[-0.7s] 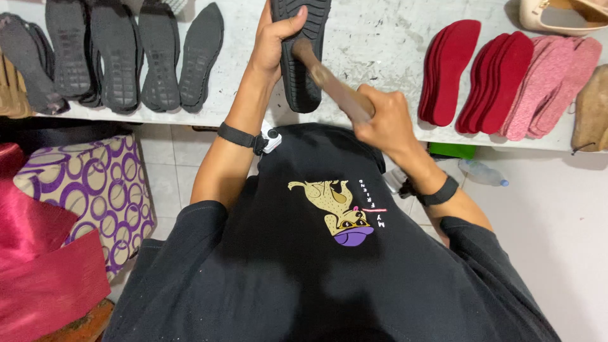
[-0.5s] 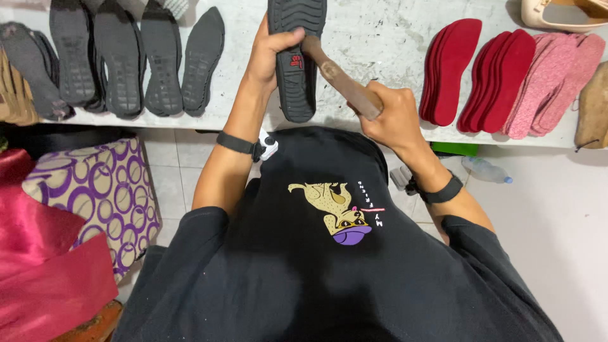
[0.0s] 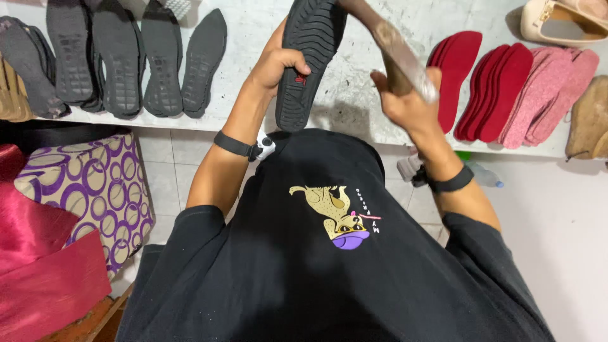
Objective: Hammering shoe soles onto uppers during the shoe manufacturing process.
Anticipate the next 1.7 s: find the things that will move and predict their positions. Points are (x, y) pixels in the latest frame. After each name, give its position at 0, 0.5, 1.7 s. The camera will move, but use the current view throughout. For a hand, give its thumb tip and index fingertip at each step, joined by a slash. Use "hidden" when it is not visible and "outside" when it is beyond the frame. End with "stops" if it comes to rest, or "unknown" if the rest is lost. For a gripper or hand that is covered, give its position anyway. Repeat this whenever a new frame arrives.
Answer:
metal-headed hammer: (392, 49) (360, 56) (355, 81)
left hand: (301, 62)/(310, 9) (309, 68)/(320, 10) (304, 71)/(322, 17)
right hand: (374, 73)/(381, 49) (354, 81)/(364, 73) (367, 110)/(375, 105)

